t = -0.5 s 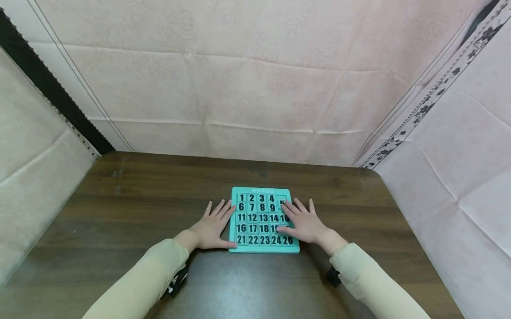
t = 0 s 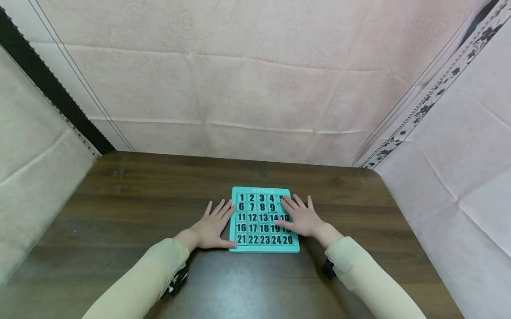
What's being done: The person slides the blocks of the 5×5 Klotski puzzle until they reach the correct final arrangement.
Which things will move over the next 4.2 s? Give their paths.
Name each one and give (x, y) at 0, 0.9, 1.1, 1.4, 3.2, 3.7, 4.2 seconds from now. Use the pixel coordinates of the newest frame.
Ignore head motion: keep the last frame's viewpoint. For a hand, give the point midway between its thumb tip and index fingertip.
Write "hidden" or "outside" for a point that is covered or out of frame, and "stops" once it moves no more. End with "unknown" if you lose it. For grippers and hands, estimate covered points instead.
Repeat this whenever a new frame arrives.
teal number 15 tile: (286, 229) (286, 229) (286, 229) (286, 229) (287, 229) (286, 224) (285, 218)

